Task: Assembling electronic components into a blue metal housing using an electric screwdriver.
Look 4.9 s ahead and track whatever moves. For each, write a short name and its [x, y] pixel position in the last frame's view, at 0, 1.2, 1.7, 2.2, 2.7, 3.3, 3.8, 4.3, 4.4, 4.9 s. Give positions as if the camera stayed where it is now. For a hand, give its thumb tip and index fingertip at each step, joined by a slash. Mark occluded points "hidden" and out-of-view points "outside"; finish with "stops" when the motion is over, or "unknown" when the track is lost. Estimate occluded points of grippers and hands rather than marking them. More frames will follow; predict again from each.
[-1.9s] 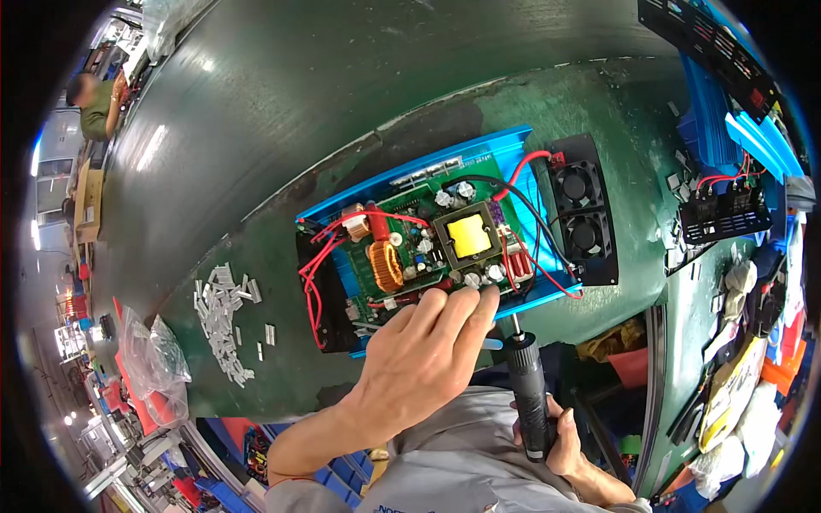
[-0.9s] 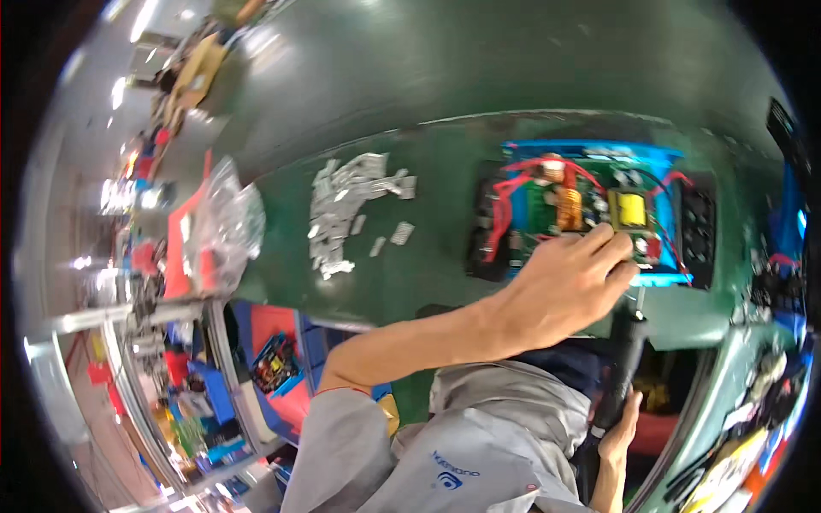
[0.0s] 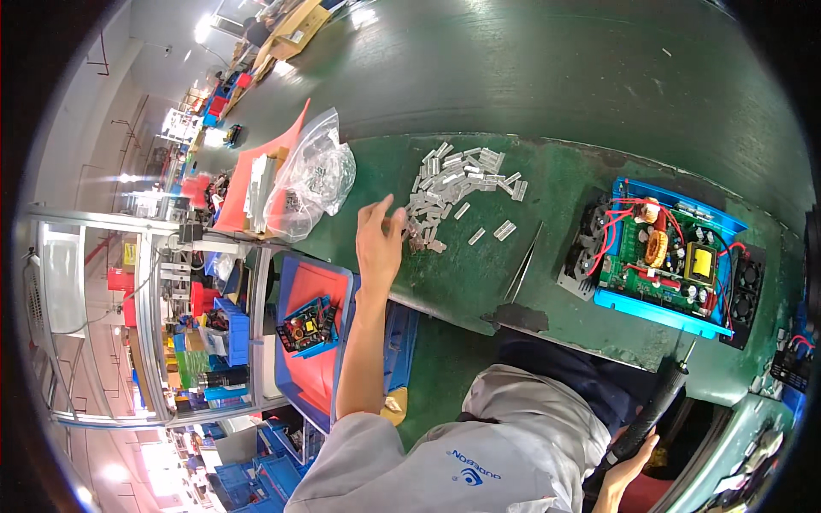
black electric screwdriver: [652, 408] [620, 389] [596, 381] [603, 375] [587, 396] [591, 408] [587, 407] [588, 404] [591, 403] [623, 410]
left hand: [396, 212]/[387, 198] [402, 233]/[395, 227] [474, 209]/[472, 181] [620, 269]/[625, 261] [611, 282]/[614, 276] [623, 295]/[629, 287] [603, 311]/[629, 295] [615, 309]/[635, 291] [615, 306]/[640, 286] [535, 262]/[541, 236]
right hand: [656, 435]/[640, 409] [626, 427]/[615, 402] [601, 418]/[597, 396] [612, 411]/[604, 387] [609, 421]/[569, 403] [619, 423]/[554, 414] [621, 425]/[554, 415] [611, 418]/[560, 399] [614, 417]/[559, 396] [636, 435]/[610, 412]

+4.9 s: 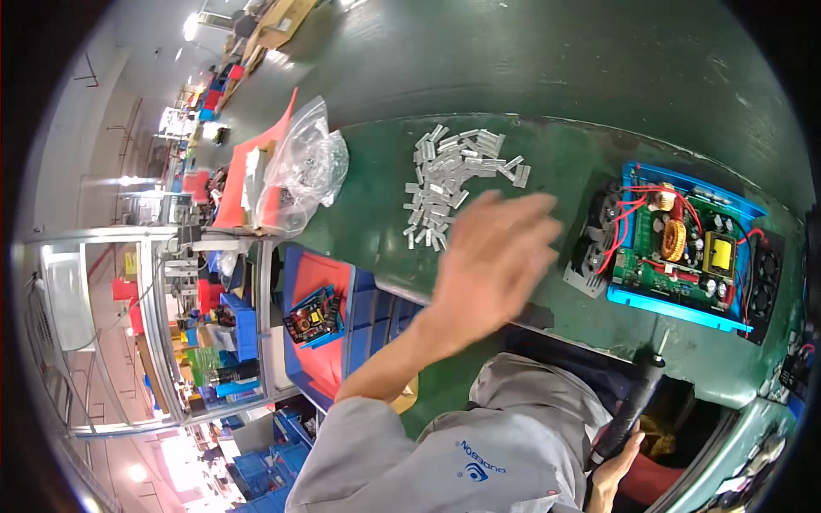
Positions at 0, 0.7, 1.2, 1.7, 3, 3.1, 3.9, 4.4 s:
black electric screwdriver: [631, 405] [594, 373] [590, 359] [590, 354] [607, 406] [608, 400] [637, 402] [620, 393]
left hand: [540, 256]/[547, 228] [458, 213]/[460, 201] [661, 267]/[660, 257] [661, 257]/[672, 255] [647, 313]/[660, 295] [647, 313]/[661, 295] [441, 226]/[443, 214] [462, 180]/[464, 170]
right hand: [643, 434]/[618, 406] [616, 421]/[611, 394] [623, 415]/[612, 386] [638, 406]/[599, 385] [638, 421]/[592, 406] [637, 419]/[593, 403] [651, 429]/[625, 405] [635, 430]/[620, 406]

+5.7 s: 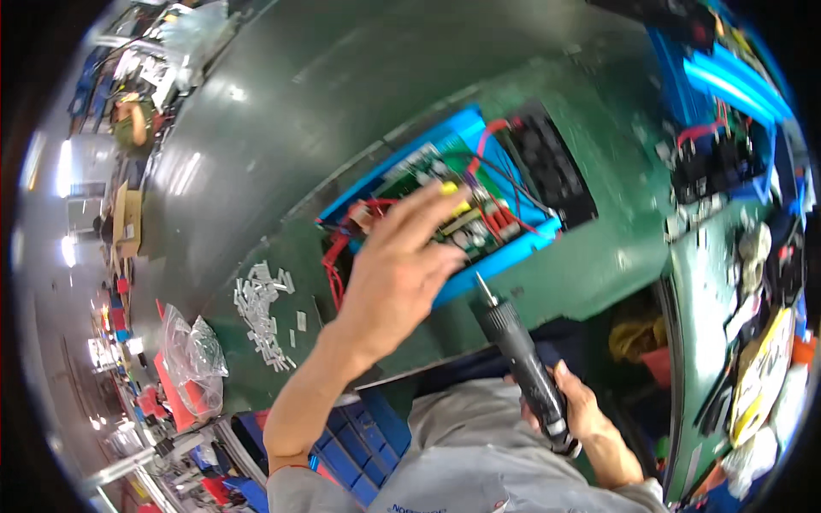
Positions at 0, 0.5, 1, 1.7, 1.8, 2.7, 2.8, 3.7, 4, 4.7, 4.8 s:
blue metal housing with circuit board: [443, 212] [443, 212] [399, 181] [178, 167] stops
blue metal housing with circuit board: hidden hidden outside outside outside outside outside [419, 139] [441, 213] [464, 259] [456, 263]
black electric screwdriver: [525, 366] [530, 363] [560, 360] [611, 140] stops
left hand: [448, 266]/[452, 257] [439, 298]/[456, 269] [451, 220]/[450, 192] [476, 204]/[475, 183] [476, 207]/[476, 184] [444, 236]/[446, 208] [443, 238]/[445, 209] [288, 185]/[261, 174] [392, 192]/[391, 163] [433, 301]/[400, 279] [447, 313]/[410, 303]
right hand: [561, 359]/[508, 381] [565, 360]/[507, 393] [594, 360]/[539, 368] [695, 152]/[690, 122] [591, 119]/[579, 95] outside outside [563, 173]/[550, 168] [620, 263]/[613, 249] [632, 343]/[600, 297] [642, 267]/[600, 239]

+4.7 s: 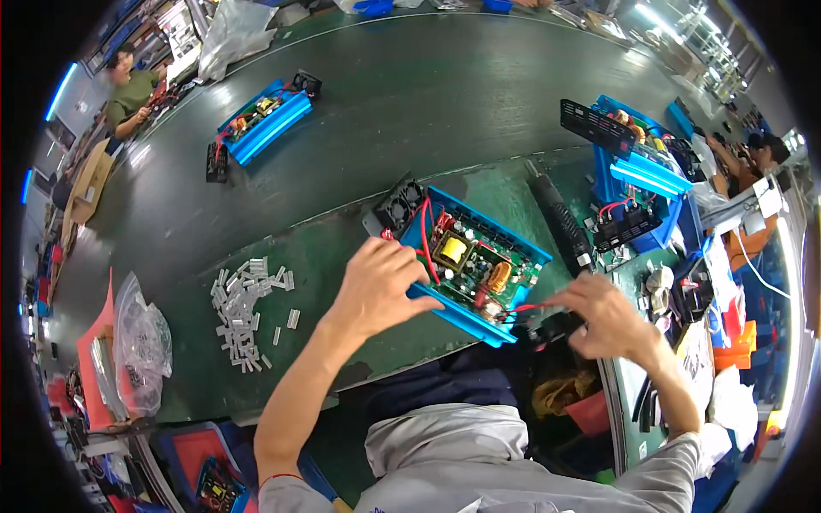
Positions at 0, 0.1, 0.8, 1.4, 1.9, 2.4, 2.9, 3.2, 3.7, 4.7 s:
blue metal housing with circuit board: [472, 265] [465, 268] [448, 264] [430, 254] stops
metal tweezers: [324, 337] [324, 337] [324, 337] [324, 337] [324, 337] [324, 337] [288, 357] [267, 367] [252, 387] [276, 336]
left hand: [434, 306]/[414, 283] [444, 315]/[420, 302] [349, 268]/[325, 255] [399, 311]/[393, 284] [368, 283]/[340, 256] [326, 340]/[315, 320] [271, 366]/[266, 359] [271, 362]/[274, 355] [252, 384]/[254, 368] [283, 339]/[286, 326]
right hand: [576, 331]/[550, 301] [576, 280]/[549, 264] [433, 218]/[435, 218] [400, 260]/[366, 208] [455, 293]/[446, 279] [509, 320]/[484, 298] [491, 302]/[479, 283] [422, 303]/[405, 287] [294, 324]/[278, 323] [402, 308]/[402, 305]

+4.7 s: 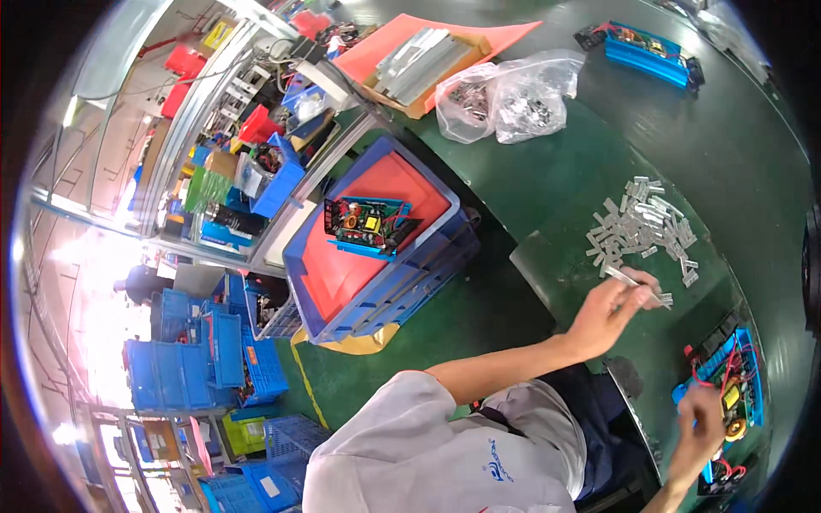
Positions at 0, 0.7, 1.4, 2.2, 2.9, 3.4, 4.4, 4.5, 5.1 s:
black electric screwdriver: [719, 490] [719, 490] [719, 490] [719, 490] [719, 490] [696, 500] [625, 454] [628, 453] [599, 474]
metal tweezers: [639, 287] hidden hidden [688, 395] [682, 417] [687, 410] [707, 375] [709, 375] [685, 416]
small silver metal clip: hidden hidden hidden hidden [689, 465] [705, 441] hidden hidden hidden
left hand: [640, 298]/[648, 293] [704, 392]/[696, 381] [689, 408]/[690, 404] [702, 411]/[702, 404] [692, 436]/[696, 427] [694, 420]/[701, 420] [709, 400]/[717, 388] [710, 401]/[718, 389] [691, 419]/[700, 419]
right hand: [683, 403]/[686, 403] [694, 463]/[696, 463] [690, 492]/[696, 488] [677, 477]/[683, 470] [680, 487]/[691, 482] outside [610, 493]/[619, 474] [613, 492]/[620, 473] [612, 498]/[588, 464]

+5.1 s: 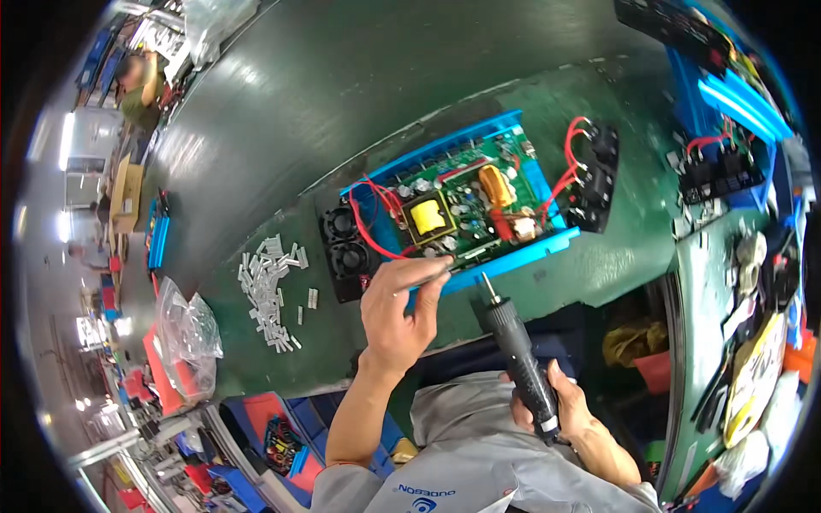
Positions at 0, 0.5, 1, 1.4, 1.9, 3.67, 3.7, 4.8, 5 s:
black electric screwdriver: [522, 363] [533, 360] [519, 365] [516, 367] [519, 362] [631, 165] [630, 164] [642, 171] [642, 171]
metal tweezers: [455, 264] [463, 257] [378, 288] [456, 324] [475, 325] [290, 330] [295, 329] [397, 316] hidden
left hand: [438, 276]/[434, 267] [445, 279]/[444, 269] [378, 288]/[392, 284] [451, 295]/[454, 266] [447, 298]/[455, 267] [296, 327]/[284, 314] [301, 325]/[288, 312] [408, 318]/[403, 286] [371, 311]/[418, 300]
right hand: [555, 360]/[498, 377] [571, 359]/[506, 390] [527, 400]/[501, 387] [520, 402]/[503, 387] [557, 376]/[511, 380] [661, 194]/[666, 175] [659, 194]/[663, 175] [429, 337]/[411, 310] [457, 332]/[452, 315]

